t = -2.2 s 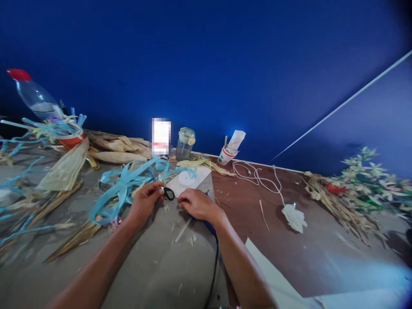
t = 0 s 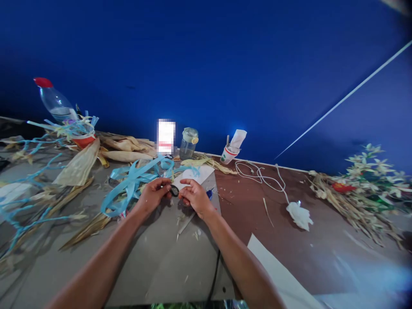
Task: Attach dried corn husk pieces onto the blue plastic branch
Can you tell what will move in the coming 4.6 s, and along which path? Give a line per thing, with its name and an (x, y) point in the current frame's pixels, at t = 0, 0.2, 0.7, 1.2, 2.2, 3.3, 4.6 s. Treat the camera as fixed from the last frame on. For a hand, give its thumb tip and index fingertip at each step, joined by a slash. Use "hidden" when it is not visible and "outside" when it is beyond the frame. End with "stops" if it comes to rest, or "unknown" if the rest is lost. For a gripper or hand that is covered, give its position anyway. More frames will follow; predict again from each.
small blue plastic branch with husk tip: (173, 189) (175, 189) (187, 212) (185, 224) (186, 222) (188, 221) (188, 231)
curled strip of dried corn husk: hidden hidden (151, 192) (151, 192) (151, 192) (169, 163) hidden
left hand: (174, 186)/(172, 183) (175, 188)/(175, 184) (183, 217)/(184, 218) (179, 228)/(180, 229) (176, 224)/(181, 226) (179, 226)/(183, 226) (179, 231)/(184, 233)
right hand: (180, 190)/(181, 183) (181, 190)/(181, 182) (185, 189)/(181, 184) (177, 176)/(176, 178) (180, 177)/(184, 184) (179, 165)/(176, 160) (130, 193)/(140, 194)

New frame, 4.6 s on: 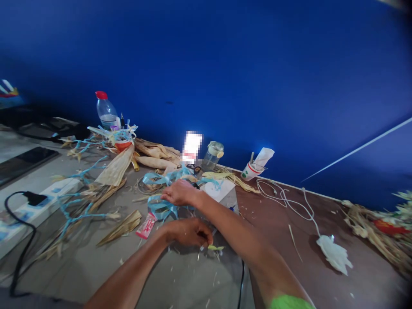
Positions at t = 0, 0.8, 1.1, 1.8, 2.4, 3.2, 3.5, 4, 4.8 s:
small blue plastic branch with husk tip: (213, 248) (211, 244) (210, 241) (212, 240) (210, 241) (197, 194) (192, 191) (198, 199) (195, 198)
left hand: (204, 246)/(209, 250) (198, 241)/(203, 246) (201, 239)/(207, 243) (205, 241)/(208, 243) (202, 241)/(205, 243) (198, 200)/(196, 200) (191, 195)/(191, 197) (195, 201)/(195, 202) (192, 198)/(192, 200)
right hand: (159, 198)/(166, 200) (159, 193)/(154, 195) (162, 181)/(157, 180) (180, 191)/(171, 185) (192, 198)/(187, 199) (211, 181)/(215, 180) (229, 179)/(230, 181) (215, 193)/(217, 195) (208, 199)/(210, 200)

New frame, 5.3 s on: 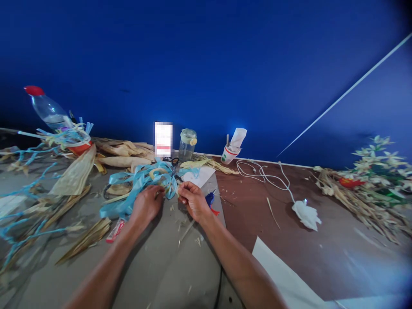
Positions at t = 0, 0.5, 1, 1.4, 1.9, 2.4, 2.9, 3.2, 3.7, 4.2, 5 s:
small blue plastic branch with husk tip: (169, 191) (172, 193) (174, 196) (173, 198) (172, 196) (173, 199) (173, 199) (172, 197) (175, 196) (176, 196) (176, 199)
left hand: (162, 192)/(165, 191) (171, 189)/(171, 189) (179, 195)/(174, 199) (176, 197)/(172, 200) (166, 194)/(164, 198) (169, 191)/(168, 188) (172, 192)/(169, 188) (179, 199)/(175, 187) (178, 199)/(177, 191) (179, 201)/(179, 199) (177, 198)/(175, 200)
right hand: (178, 190)/(182, 190) (175, 192)/(179, 192) (175, 194)/(179, 194) (173, 194)/(176, 197) (181, 187)/(184, 193) (181, 189)/(184, 193) (175, 193)/(179, 195) (173, 195)/(172, 195) (175, 191)/(178, 197) (177, 191)/(182, 198) (175, 193)/(174, 196)

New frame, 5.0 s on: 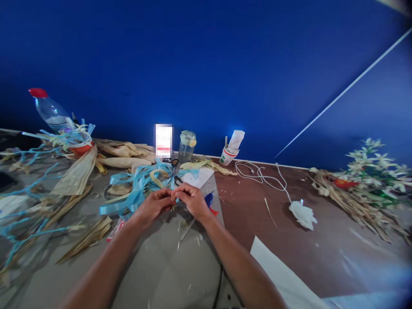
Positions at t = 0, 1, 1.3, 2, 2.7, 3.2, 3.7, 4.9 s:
left hand: (177, 198)/(175, 199) (179, 197)/(177, 197) (172, 190)/(169, 191) (175, 193)/(171, 195) (173, 191)/(170, 192) (172, 190)/(169, 193) (172, 190)/(169, 194) (175, 191)/(170, 200)
right hand: (176, 193)/(174, 195) (177, 190)/(183, 200) (176, 190)/(180, 199) (177, 191)/(174, 193) (173, 193)/(172, 198) (171, 197)/(171, 201) (171, 194)/(171, 198) (176, 194)/(174, 198)

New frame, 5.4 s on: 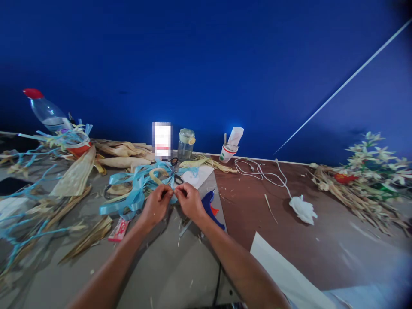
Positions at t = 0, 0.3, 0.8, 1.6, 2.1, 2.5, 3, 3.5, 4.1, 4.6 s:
left hand: (174, 191)/(173, 195) (174, 192)/(173, 193) (174, 192)/(174, 193) (174, 190)/(172, 190) (175, 192)/(174, 197) (170, 188)/(168, 189) (174, 195)/(174, 198) (174, 202)/(175, 206) (172, 192)/(174, 193) (180, 198)/(177, 195)
right hand: (176, 190)/(176, 194) (175, 189)/(176, 193) (173, 194)/(176, 196) (173, 191)/(174, 195) (175, 193)/(172, 193) (182, 186)/(181, 187) (178, 193)/(179, 194) (182, 187)/(182, 188) (176, 191)/(173, 193) (180, 188)/(177, 190)

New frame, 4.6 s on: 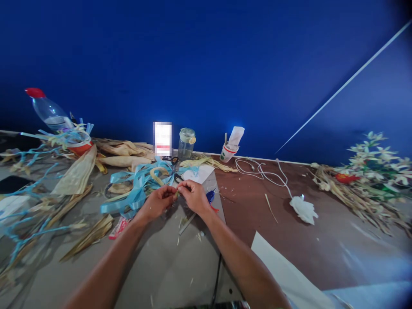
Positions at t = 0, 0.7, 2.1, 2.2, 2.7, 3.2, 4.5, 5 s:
left hand: (180, 197)/(177, 194) (177, 190)/(175, 193) (178, 191)/(176, 195) (178, 191)/(176, 195) (174, 192)/(171, 195) (175, 192)/(172, 196) (173, 197)/(172, 199) (173, 193)/(170, 196)

